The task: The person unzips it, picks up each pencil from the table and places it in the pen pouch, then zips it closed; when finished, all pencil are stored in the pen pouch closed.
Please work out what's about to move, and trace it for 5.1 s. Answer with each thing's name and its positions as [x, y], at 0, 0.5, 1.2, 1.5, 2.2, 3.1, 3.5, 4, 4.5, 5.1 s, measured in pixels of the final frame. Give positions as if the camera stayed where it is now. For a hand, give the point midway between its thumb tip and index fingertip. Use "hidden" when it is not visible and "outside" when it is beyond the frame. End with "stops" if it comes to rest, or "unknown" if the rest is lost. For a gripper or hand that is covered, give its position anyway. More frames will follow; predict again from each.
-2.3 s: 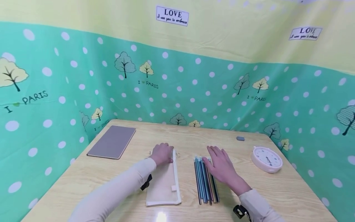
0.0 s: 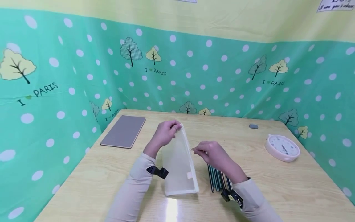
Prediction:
translucent white zip pouch: [179, 163] [168, 149] [183, 156] [184, 158] [188, 162] [184, 161] [183, 161] [179, 157] [181, 158] [182, 155]
dark blue pencil: [227, 173] [227, 173] [227, 173] [227, 173] [227, 173] [227, 173] [227, 169] [231, 163] [206, 141] [193, 148]
left hand: [178, 126] [156, 112] [176, 121] [182, 122] [189, 145] [183, 144] [182, 143] [180, 141] [181, 141] [180, 135]
right hand: [192, 152] [190, 172] [188, 160] [191, 158] [194, 158] [226, 160] [223, 158] [226, 151] [210, 126] [193, 137]

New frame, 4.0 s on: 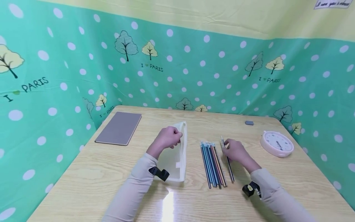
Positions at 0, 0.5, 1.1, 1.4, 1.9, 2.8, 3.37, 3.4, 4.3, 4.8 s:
translucent white zip pouch: [176, 154] [178, 155] [178, 152] [180, 153] [178, 155] [177, 152] [177, 150] [177, 150] [182, 151] [183, 142]
dark blue pencil: [227, 159] [203, 137] [190, 144] [189, 146] [189, 149] [190, 148] [187, 145] [187, 146] [186, 145] hidden
left hand: [177, 138] [178, 138] [177, 132] [178, 135] [179, 134] [182, 133] [181, 128] [181, 128] [186, 132] [178, 126]
right hand: [223, 148] [207, 123] [190, 134] [190, 135] [188, 138] [190, 135] [186, 137] [186, 137] [188, 136] [205, 136]

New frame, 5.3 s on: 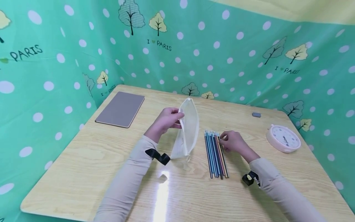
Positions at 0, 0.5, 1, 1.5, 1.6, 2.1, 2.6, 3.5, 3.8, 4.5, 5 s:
black striped pencil: [224, 156] [226, 157] [226, 147] [211, 121] [208, 119] [195, 127] [193, 128] hidden hidden hidden hidden
tan wooden pencil: [222, 156] [222, 156] [222, 156] [222, 156] [222, 156] [222, 156] [222, 156] [222, 156] [222, 156] [223, 157] [221, 129]
right hand: [219, 141] [219, 142] [224, 128] [224, 102] [220, 102] [198, 111] [194, 114] [212, 123] [217, 141] [217, 142] [224, 115]

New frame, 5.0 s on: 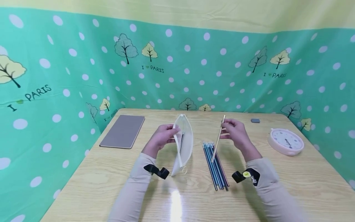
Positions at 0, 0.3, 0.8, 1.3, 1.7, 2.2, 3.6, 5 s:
tan wooden pencil: [218, 139] [206, 133] [201, 134] [191, 140] [190, 143] [188, 144] hidden hidden
red striped pencil: [221, 166] hidden hidden hidden hidden hidden [221, 165] [202, 130]
right hand: [220, 124] [212, 119] [207, 120] [192, 128] [188, 133] [187, 135] [214, 152] [210, 115]

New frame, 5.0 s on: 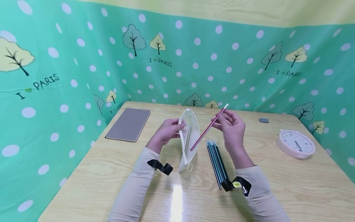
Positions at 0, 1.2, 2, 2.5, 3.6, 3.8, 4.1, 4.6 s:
red striped pencil: [209, 128] [196, 137] [195, 139] [194, 139] [189, 143] stops
right hand: [218, 112] [197, 124] [195, 127] [195, 127] [206, 129] [214, 142] [217, 153] [218, 149]

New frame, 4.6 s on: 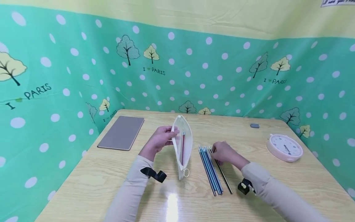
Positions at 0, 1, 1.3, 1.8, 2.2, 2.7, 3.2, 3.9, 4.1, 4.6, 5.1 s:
black pencil: [221, 171] [197, 132] [194, 136] [191, 138] [189, 140] [187, 143] [185, 145] [182, 149] stops
light blue pencil: [215, 170] [215, 170] [215, 170] [215, 170] [215, 170] [215, 170] [215, 170] [215, 170] [214, 169] [213, 160] [203, 134]
right hand: [212, 155] [201, 117] [196, 122] [192, 124] [188, 129] [186, 133] [189, 130] [208, 155] [207, 155] [207, 145] [208, 118]

